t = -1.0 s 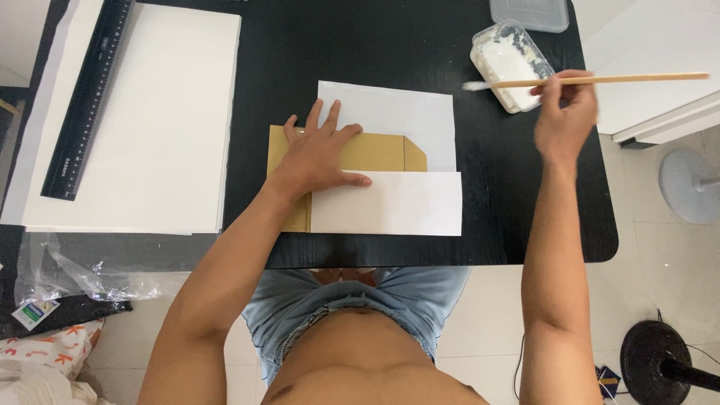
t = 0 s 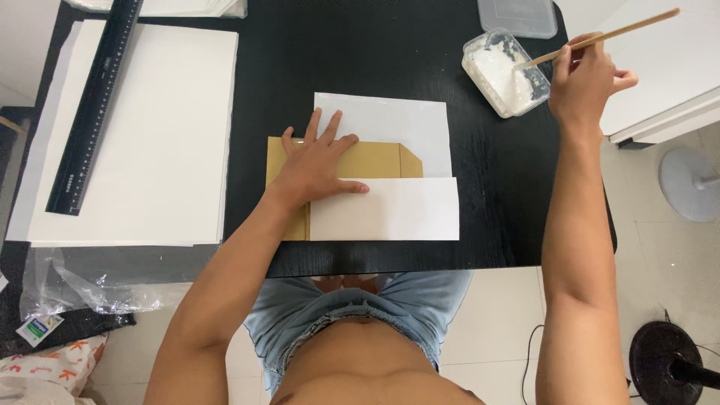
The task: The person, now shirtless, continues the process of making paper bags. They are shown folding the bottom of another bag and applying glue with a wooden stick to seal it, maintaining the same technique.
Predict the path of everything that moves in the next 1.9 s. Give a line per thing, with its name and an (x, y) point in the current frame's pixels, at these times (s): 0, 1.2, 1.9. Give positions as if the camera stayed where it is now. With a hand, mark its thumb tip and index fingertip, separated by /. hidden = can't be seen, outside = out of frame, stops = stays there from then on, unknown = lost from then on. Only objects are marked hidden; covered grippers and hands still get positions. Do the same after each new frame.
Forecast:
long wooden glue brush: (596, 39) (521, 53) (415, 66)
right hand: (570, 47)/(567, 47) (488, 54)/(486, 56) (387, 69)/(386, 75)

